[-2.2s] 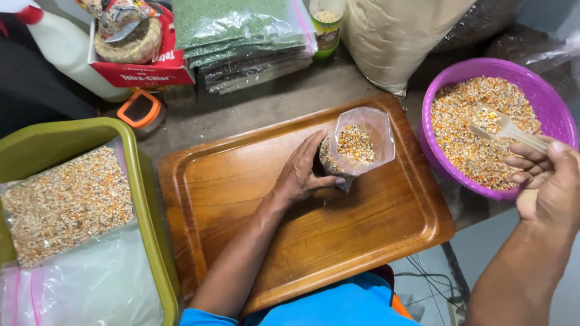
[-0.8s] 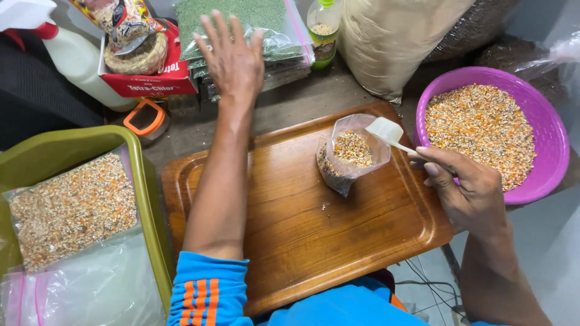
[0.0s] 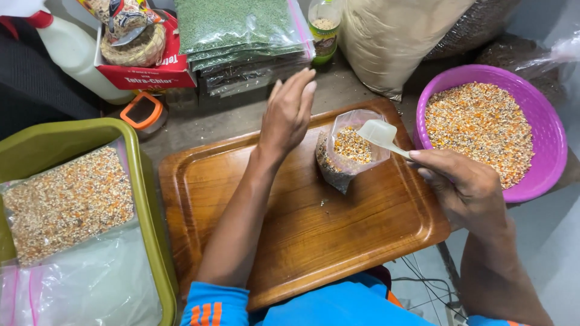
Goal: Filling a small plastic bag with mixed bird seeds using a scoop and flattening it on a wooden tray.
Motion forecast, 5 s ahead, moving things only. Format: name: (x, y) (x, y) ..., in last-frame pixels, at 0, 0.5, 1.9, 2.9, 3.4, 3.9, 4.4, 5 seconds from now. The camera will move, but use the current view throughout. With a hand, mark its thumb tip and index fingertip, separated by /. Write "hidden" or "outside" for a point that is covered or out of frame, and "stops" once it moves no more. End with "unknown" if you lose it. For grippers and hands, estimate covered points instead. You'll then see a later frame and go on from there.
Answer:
small translucent plastic scoop: (386, 140) (516, 147) (462, 113) (419, 107) (480, 137) (476, 126) (501, 119) (419, 113)
left hand: (312, 87)/(316, 71) (341, 196)/(312, 133) (345, 189)/(319, 133) (344, 188)/(319, 133) (354, 181)/(333, 117) (345, 192)/(323, 121) (336, 184)/(316, 125) (338, 184)/(322, 130)
right hand: (423, 173)/(415, 157) (535, 144)/(529, 147) (516, 125)/(503, 119) (456, 149)/(450, 132) (500, 141)/(492, 136) (505, 127)/(497, 127) (545, 134)/(531, 132) (476, 119)/(460, 111)

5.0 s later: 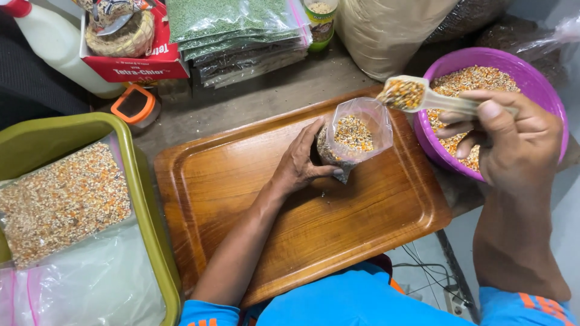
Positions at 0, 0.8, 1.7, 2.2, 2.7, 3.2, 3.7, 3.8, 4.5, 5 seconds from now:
small translucent plastic scoop: (423, 98) (469, 79) (489, 130) (497, 113) (404, 112) (450, 85) (488, 104) (487, 105) (491, 113) (433, 104)
right hand: (484, 102)/(466, 94) (493, 106)/(489, 92) (531, 136)/(520, 135) (546, 128)/(530, 124) (452, 120)/(440, 112) (481, 118)/(472, 107) (513, 112)/(503, 105) (507, 110)/(499, 104) (530, 124)/(522, 124) (485, 110)/(469, 106)

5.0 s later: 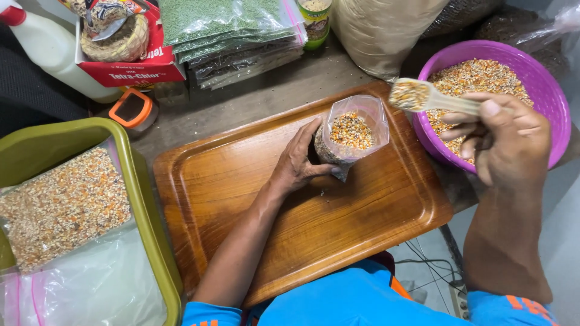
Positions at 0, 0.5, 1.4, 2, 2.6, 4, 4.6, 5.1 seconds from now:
small translucent plastic scoop: (430, 99) (425, 90) (482, 112) (421, 105) (470, 101) (357, 149) stops
small clear zip bag of mixed seeds: (350, 135) (350, 135) (349, 135) (349, 135) (351, 134) (282, 165) (299, 160) (303, 161)
left hand: (338, 172)/(319, 118) (337, 172)/(318, 118) (337, 172)/(319, 118) (341, 177)/(319, 116) (351, 169)/(328, 111) (285, 198)/(261, 139) (308, 190)/(288, 130) (280, 157)/(283, 158)
right hand: (483, 103)/(467, 99) (462, 127)/(453, 115) (520, 122)/(514, 120) (471, 119)/(460, 110) (485, 121)/(482, 110) (330, 134)/(310, 133) (329, 130)/(316, 136) (328, 134)/(319, 139)

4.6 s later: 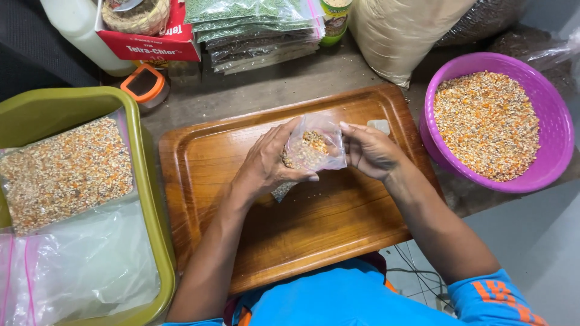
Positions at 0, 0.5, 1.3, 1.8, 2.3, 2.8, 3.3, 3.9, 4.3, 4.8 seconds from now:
small clear zip bag of mixed seeds: (309, 150) (312, 152) (310, 153) (301, 154) (297, 157) (293, 156) (292, 153) (295, 151) (295, 150) (291, 152)
left hand: (316, 180)/(301, 119) (294, 142)/(295, 145) (299, 140)/(286, 127) (289, 141)/(280, 129) (305, 129)/(304, 126) (290, 112)/(299, 104) (291, 104)/(294, 97) (294, 104)/(301, 102) (294, 104)/(300, 99) (278, 101)/(284, 98)
right hand: (342, 124)/(327, 129) (338, 130)/(328, 134) (327, 132)/(322, 116) (322, 125)/(319, 99) (320, 122)/(317, 100) (321, 144)/(320, 116) (336, 133)/(340, 112) (326, 159)/(322, 162) (336, 145)/(331, 151) (341, 137)/(339, 154)

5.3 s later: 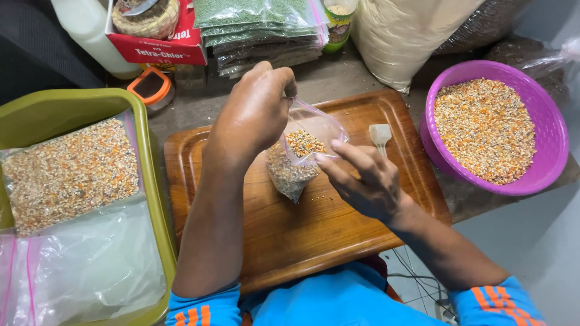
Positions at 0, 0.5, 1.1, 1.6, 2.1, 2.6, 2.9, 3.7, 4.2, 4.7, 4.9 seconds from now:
left hand: (285, 100)/(291, 99) (281, 105)/(289, 106) (267, 94)/(278, 97) (269, 98)/(279, 105) (269, 100)/(274, 104) (265, 107)/(267, 111) (269, 100)/(274, 104) (256, 89)/(259, 103) (245, 107)/(255, 110) (252, 103)/(278, 100) (250, 103)/(278, 97)
right hand: (330, 161)/(313, 159) (328, 157)/(317, 150) (324, 158)/(324, 156) (358, 116)/(343, 111) (329, 116)/(331, 114) (303, 188)/(310, 149) (308, 160)/(323, 170) (328, 175)/(314, 160) (340, 161)/(336, 156) (328, 161)/(343, 163) (333, 157)/(350, 160)

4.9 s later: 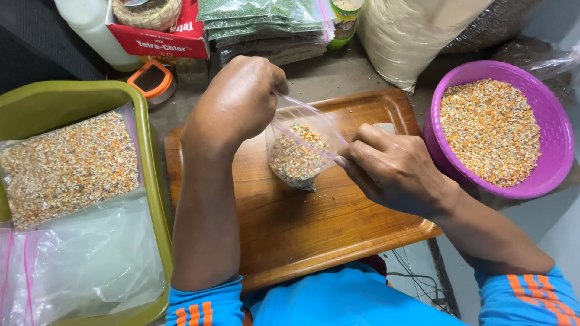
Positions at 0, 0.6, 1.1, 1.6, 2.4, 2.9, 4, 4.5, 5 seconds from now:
small clear zip bag of mixed seeds: (301, 148) (304, 147) (301, 146) (306, 116) (309, 116) (306, 146) (336, 136) (293, 161) (284, 166)
left hand: (255, 99)/(283, 93) (266, 102)/(289, 99) (256, 101)/(275, 98) (367, 175)/(332, 161) (326, 148)/(335, 151) (279, 96)/(277, 103) (312, 125)/(316, 115) (268, 137)/(277, 139) (253, 142)/(267, 156)
right hand: (340, 158)/(357, 161) (324, 114)/(344, 115) (346, 139)/(375, 141) (342, 130)/(362, 153) (341, 128)/(355, 151) (348, 137)/(359, 157) (380, 130)/(335, 119) (328, 147)/(287, 138) (356, 144)/(352, 136)

